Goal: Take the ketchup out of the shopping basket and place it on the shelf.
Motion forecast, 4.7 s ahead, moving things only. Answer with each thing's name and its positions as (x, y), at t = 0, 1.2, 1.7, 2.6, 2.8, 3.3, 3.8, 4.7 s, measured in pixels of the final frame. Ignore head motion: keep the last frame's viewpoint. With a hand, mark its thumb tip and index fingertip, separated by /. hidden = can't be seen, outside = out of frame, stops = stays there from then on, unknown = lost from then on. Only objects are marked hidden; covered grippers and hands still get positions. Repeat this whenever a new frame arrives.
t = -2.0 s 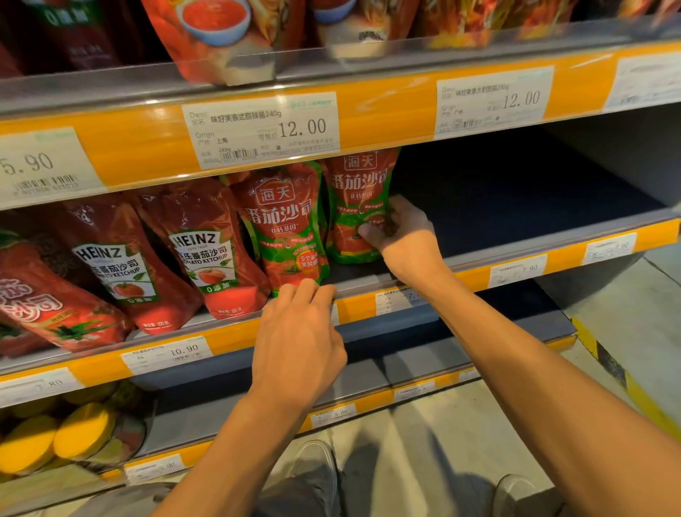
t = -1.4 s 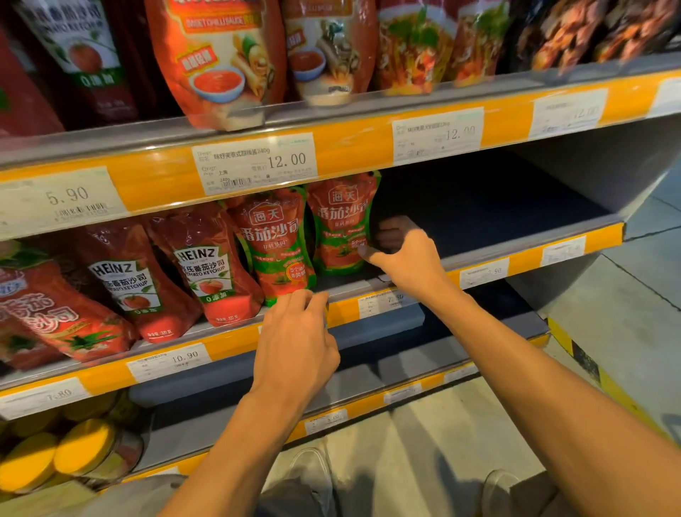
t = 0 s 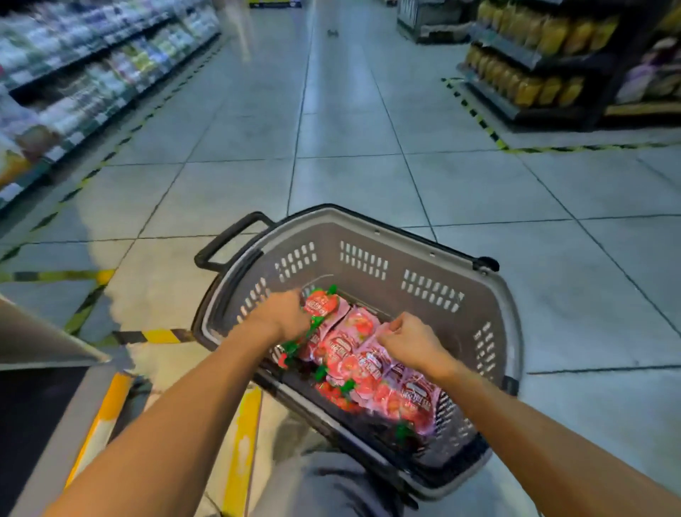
green and red ketchup pouch: (317, 311) (298, 281) (273, 264) outside hidden hidden hidden hidden
pink ketchup pouch: (328, 328) (316, 326) (311, 320) (122, 333) outside outside outside outside
left hand: (306, 316)/(300, 305) (303, 296)/(298, 287) (286, 273)/(275, 266) outside unknown
right hand: (378, 330)/(389, 334) (322, 318)/(339, 319) (309, 311)/(319, 316) (92, 317)/(98, 319) outside outside outside outside

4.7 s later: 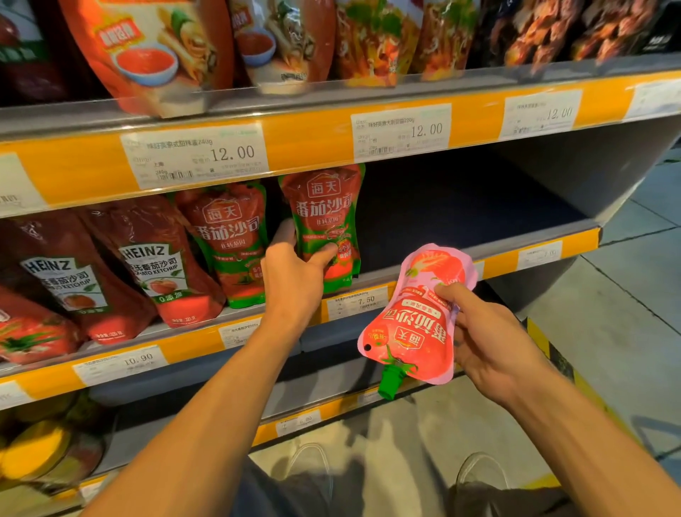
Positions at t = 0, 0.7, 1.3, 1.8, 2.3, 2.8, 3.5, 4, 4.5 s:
green and red ketchup pouch: (326, 224) (325, 224) (319, 225) (319, 224) (319, 225) (320, 223) (306, 219) (305, 231) (305, 231)
pink ketchup pouch: (419, 314) (427, 312) (419, 314) (420, 315) (428, 314) (444, 313) (480, 323) (477, 349) (450, 309)
left hand: (333, 243)/(314, 224) (332, 245)/(310, 224) (337, 261)/(296, 227) (337, 270)/(292, 235) (328, 266)/(289, 239) (356, 300)/(379, 272) (348, 289)/(340, 265) (392, 275)/(378, 260) (403, 293)/(393, 290)
right hand: (432, 286)/(431, 293) (433, 284)/(431, 292) (426, 285)/(424, 293) (428, 285)/(424, 292) (432, 284)/(430, 290) (442, 286)/(440, 294) (469, 292)/(465, 300) (441, 311)/(432, 317) (469, 252)/(477, 248)

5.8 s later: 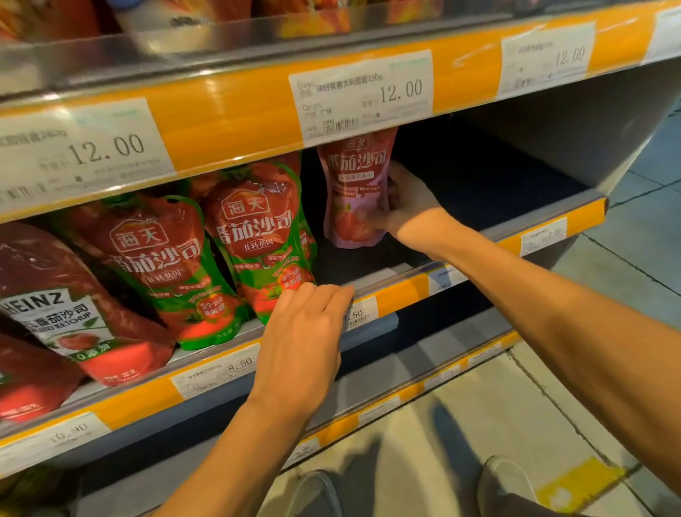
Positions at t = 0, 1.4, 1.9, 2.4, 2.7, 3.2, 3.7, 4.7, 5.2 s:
pink ketchup pouch: (356, 187) (327, 187) stops
pink ketchup pouch: hidden hidden outside outside outside outside outside hidden (519, 265)
pink ketchup pouch: hidden hidden outside outside outside outside outside outside (376, 386)
left hand: (326, 328)/(347, 292) (596, 337)/(585, 343) unknown
right hand: (357, 217)/(366, 176) outside unknown

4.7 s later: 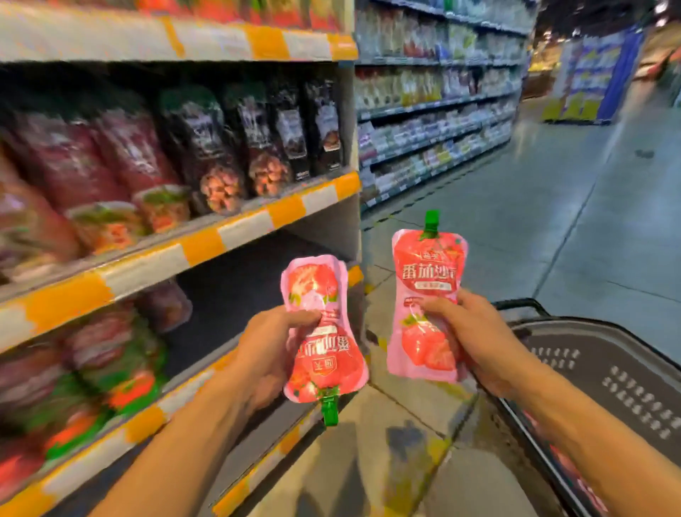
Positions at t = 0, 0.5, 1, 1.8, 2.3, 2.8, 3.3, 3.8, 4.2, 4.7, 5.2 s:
pink ketchup pouch: (428, 304) (233, 330) (182, 307) (159, 312) (145, 316) (145, 316) (145, 316) (145, 316) hidden hidden hidden
pink ketchup pouch: (322, 328) (164, 419) (137, 434) (121, 420) (136, 398) (197, 355) (224, 328) (187, 309) (169, 310) (167, 314) (160, 316)
left hand: (320, 322)/(324, 315) (173, 405)/(171, 395) (144, 426)/(148, 411) (136, 422)/(125, 405) (124, 384)/(126, 377) (170, 363)/(171, 362) (206, 368)/(208, 377) (179, 430)/(161, 388) (183, 420)/(167, 375) (180, 416)/(164, 386) (179, 405)/(167, 387)
right hand: (418, 307)/(415, 309) (232, 334)/(234, 329) (179, 309)/(182, 299) (161, 327)/(177, 302) (199, 358)/(199, 366) (214, 354)/(223, 355) (219, 339)/(230, 325) (185, 319)/(189, 296) (164, 324)/(172, 300) (165, 332)/(177, 312) (159, 336)/(178, 314)

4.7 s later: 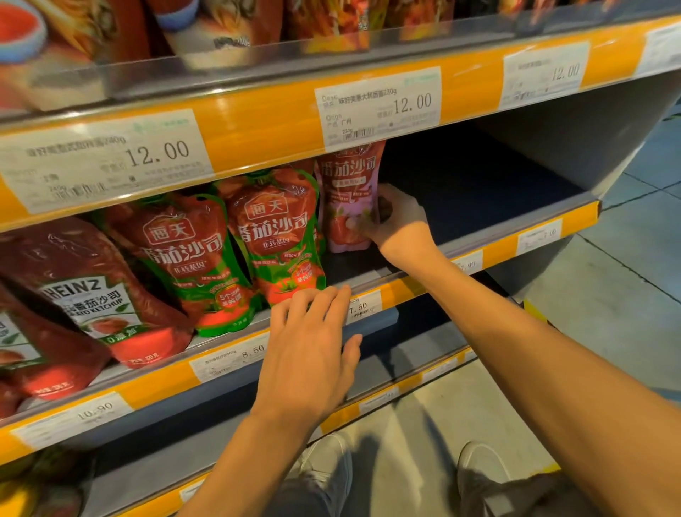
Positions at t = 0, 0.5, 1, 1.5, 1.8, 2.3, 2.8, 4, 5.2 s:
pink ketchup pouch: hidden hidden hidden outside outside outside outside hidden (435, 226)
pink ketchup pouch: hidden hidden hidden outside outside outside outside outside (368, 335)
left hand: (358, 336)/(343, 291) (365, 326)/(346, 293) (478, 327)/(456, 294) unknown
right hand: (346, 219)/(361, 198) (338, 222)/(359, 200) (582, 322)/(609, 322) unknown

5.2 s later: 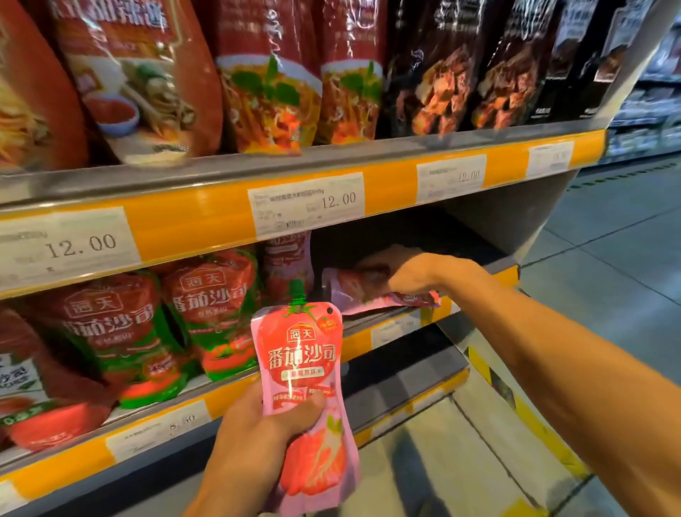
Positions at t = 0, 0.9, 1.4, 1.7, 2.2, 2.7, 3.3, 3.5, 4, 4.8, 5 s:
pink ketchup pouch: (375, 290) (380, 288) (406, 275) (371, 270) (317, 283) (296, 281) (289, 278) (289, 278) (289, 278) hidden hidden
pink ketchup pouch: (304, 403) (313, 396) (298, 426) (273, 423) (251, 400) (243, 386) (266, 386) (302, 377) (347, 342) (305, 281) (300, 282)
left hand: (325, 402)/(316, 385) (340, 398)/(326, 377) (325, 432)/(310, 401) (301, 430)/(286, 405) (278, 415)/(269, 392) (266, 391)/(256, 378) (280, 380)/(277, 367) (321, 380)/(317, 361) (360, 342)/(357, 331) (292, 413)/(285, 342) (289, 415)/(284, 343)
right hand: (365, 288)/(352, 264) (402, 287)/(413, 298) (422, 260)/(438, 255) (380, 240)/(389, 224) (318, 273)/(328, 248) (305, 316)/(322, 279) (316, 307)/(332, 279) (349, 345)/(341, 335) (366, 384)/(354, 346) (305, 312)/(310, 291) (300, 312)/(307, 292)

